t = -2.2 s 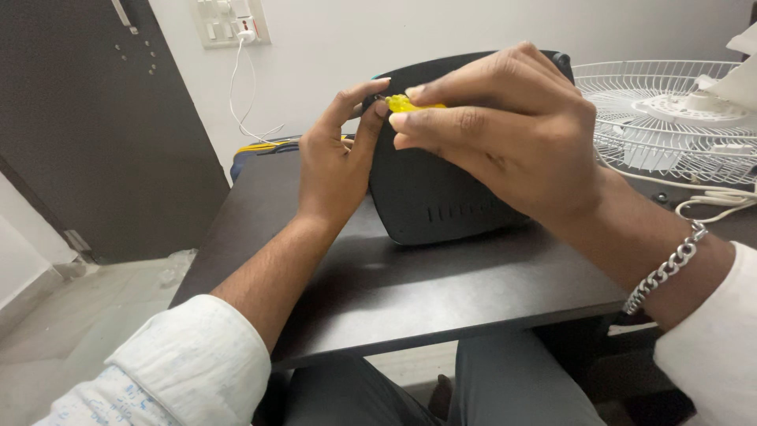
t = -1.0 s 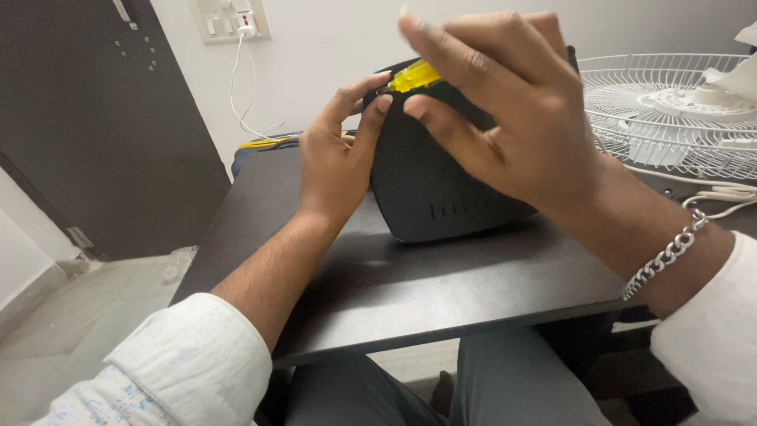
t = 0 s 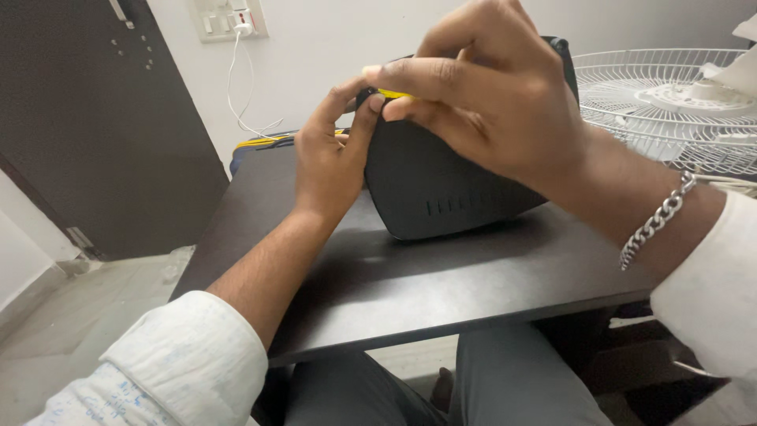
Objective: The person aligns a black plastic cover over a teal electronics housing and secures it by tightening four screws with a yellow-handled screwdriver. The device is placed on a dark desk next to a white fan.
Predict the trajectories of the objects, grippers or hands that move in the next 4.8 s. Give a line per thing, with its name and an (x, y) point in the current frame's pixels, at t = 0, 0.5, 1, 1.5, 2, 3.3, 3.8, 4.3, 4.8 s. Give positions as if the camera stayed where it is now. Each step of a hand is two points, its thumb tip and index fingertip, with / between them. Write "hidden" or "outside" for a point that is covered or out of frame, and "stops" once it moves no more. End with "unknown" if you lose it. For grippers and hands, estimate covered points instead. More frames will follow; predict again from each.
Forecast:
yellow-handled screwdriver: (394, 92) (390, 98) (393, 96) (402, 92) (409, 89) (387, 146) (404, 117) (398, 75) (398, 78)
right hand: (403, 116)/(393, 81) (386, 125)/(379, 82) (414, 117)/(404, 83) (416, 111)/(395, 82) (425, 96)/(405, 69) (395, 162)/(372, 144) (410, 120)/(392, 108) (428, 61)/(395, 65) (401, 90)/(399, 62)

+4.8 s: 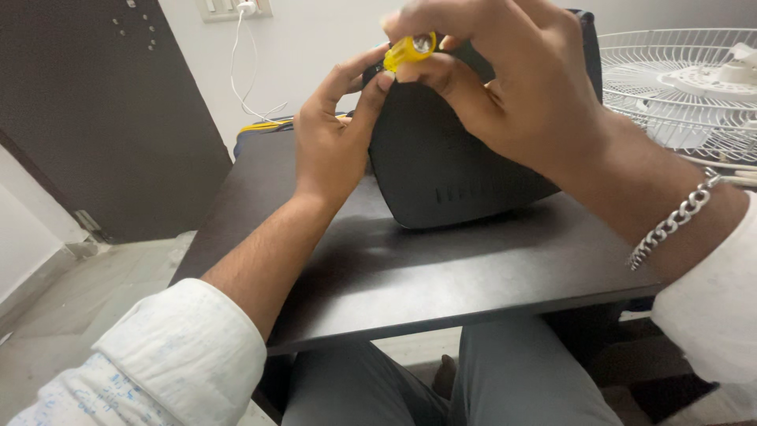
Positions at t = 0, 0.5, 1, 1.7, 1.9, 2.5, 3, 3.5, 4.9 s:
yellow-handled screwdriver: (406, 52) (413, 44) (425, 23) (419, 57) (427, 51) (420, 58) (422, 48) (414, 61) (423, 57)
teal housing with black plastic cover: (483, 121) (481, 118) (480, 122) (480, 125) (480, 118) (476, 125) (472, 124) (465, 125) (466, 127)
black rubber foot with screw: (377, 70) (378, 65) (382, 61) (390, 63) (387, 59) (394, 64) (386, 65) (378, 66) (379, 60)
left hand: (391, 81)/(384, 50) (390, 78)/(383, 46) (390, 73)/(380, 36) (404, 72)/(383, 31) (402, 71)/(380, 36) (406, 74)/(386, 38) (400, 77)/(386, 49) (385, 76)/(375, 51) (388, 77)/(376, 43)
right hand: (408, 66)/(408, 34) (445, 56)/(426, 17) (443, 50)/(444, 4) (441, 54)/(493, 76) (447, 41)/(475, 49) (428, 70)/(469, 61) (429, 50)/(433, 48) (417, 52)/(431, 61) (403, 63)/(412, 42)

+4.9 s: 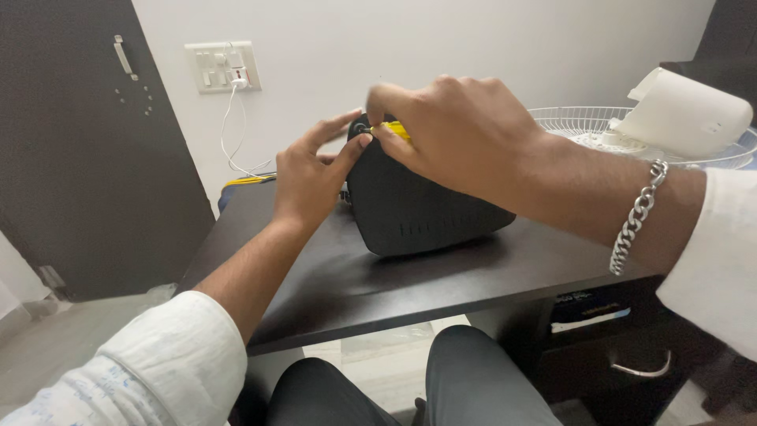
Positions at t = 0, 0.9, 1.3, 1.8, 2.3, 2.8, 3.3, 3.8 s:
yellow-handled screwdriver: (394, 129) (365, 125) (364, 127) (360, 137) (364, 137) (367, 138) (369, 136) (374, 123)
left hand: (367, 141)/(357, 115) (352, 134)/(353, 128) (355, 137)/(355, 129) (362, 136)/(361, 122) (360, 136)/(360, 120) (360, 137)/(354, 122) (366, 139)/(352, 112) (358, 139)/(355, 129)
right hand: (380, 134)/(386, 118) (367, 138)/(357, 103) (368, 139)/(337, 116) (362, 148)/(337, 124) (369, 154)/(351, 134) (387, 144)/(362, 126) (368, 156)/(353, 121) (353, 142)/(373, 113)

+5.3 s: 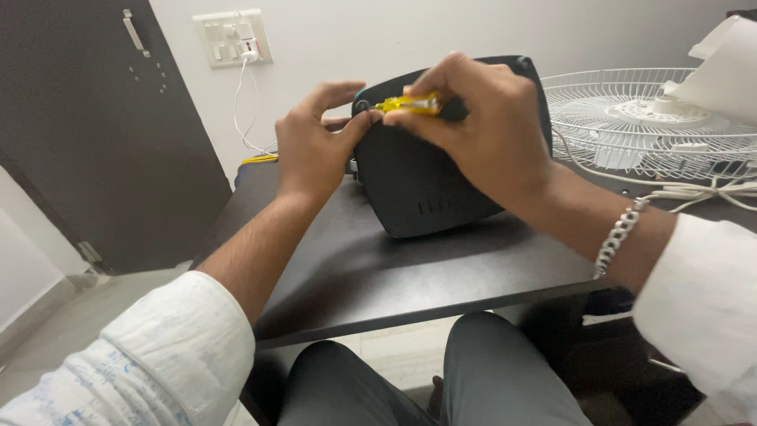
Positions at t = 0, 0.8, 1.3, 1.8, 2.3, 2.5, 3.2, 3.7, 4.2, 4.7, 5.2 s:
yellow-handled screwdriver: (408, 105) (681, 149) (626, 163) (609, 163) (515, 184) (452, 207) (416, 210) (416, 206) (412, 200) stops
teal housing with black plastic cover: (452, 147) (418, 150) (415, 145) (423, 148) (437, 147) (446, 150) (463, 148) (464, 148) (461, 147) (455, 148) (454, 145)
black rubber foot with screw: hidden (617, 195) (606, 195) (587, 190) (468, 204) (418, 223) (389, 220) stops
left hand: (372, 112)/(363, 87) (331, 72)/(327, 64) (388, 107)/(338, 76) (348, 198)/(331, 162) (353, 214)/(358, 178) (366, 217)/(368, 179) (379, 220)/(384, 184) (380, 224)/(384, 184) stops
right hand: (387, 117)/(415, 89) (643, 173)/(655, 173) (608, 196)/(617, 183) (589, 196)/(591, 187) (471, 209)/(472, 204) (419, 227)/(422, 219) (393, 222)/(399, 211) stops

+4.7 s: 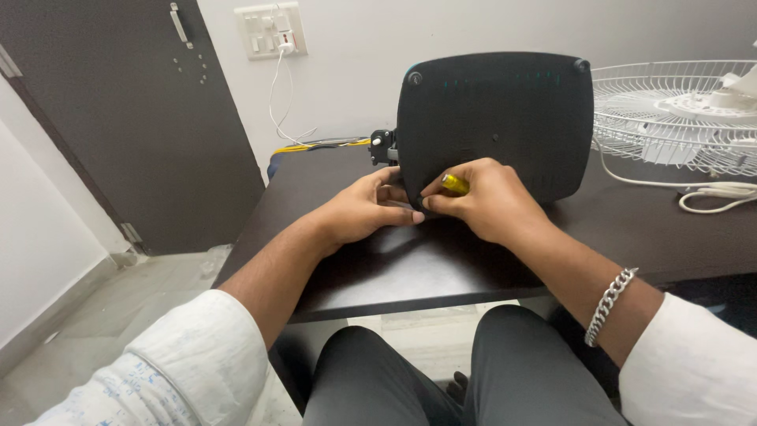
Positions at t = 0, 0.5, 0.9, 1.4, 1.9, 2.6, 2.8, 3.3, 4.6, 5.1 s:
yellow-handled screwdriver: (455, 185) (450, 183) (455, 187) (475, 179) (505, 187) (462, 227) (462, 227) (450, 218) hidden (432, 216)
left hand: (418, 219)/(414, 173) (414, 215)/(416, 176) (414, 216)/(414, 179) (416, 210)/(410, 175) (416, 202)/(410, 178) (414, 201)/(404, 177) (414, 201)/(404, 177) (416, 216)/(387, 169) (419, 208)/(419, 191) (417, 211)/(420, 197)
right hand: (428, 203)/(431, 195) (427, 204)/(430, 196) (425, 205)/(430, 199) (439, 195)/(446, 189) (502, 158)/(489, 177) (442, 230)/(455, 213) (441, 230)/(452, 213) (431, 223)/(437, 204) (430, 243)/(414, 224) (439, 243)/(420, 238)

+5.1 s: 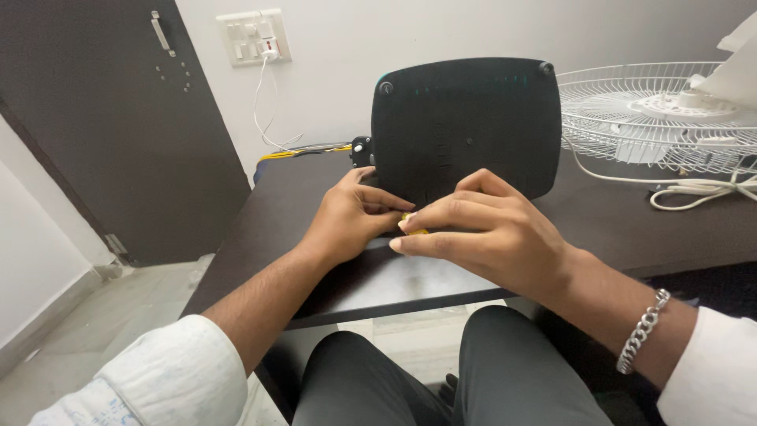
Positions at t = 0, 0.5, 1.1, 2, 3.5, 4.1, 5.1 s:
yellow-handled screwdriver: (413, 225) (407, 211) (407, 235) (411, 230) (395, 246) hidden (429, 246)
right hand: (421, 252)/(402, 248) (410, 239)/(391, 229) (418, 254)/(387, 260) (414, 247)/(384, 261) (399, 254)/(384, 246) (419, 241)/(386, 243) (431, 256)/(412, 236)

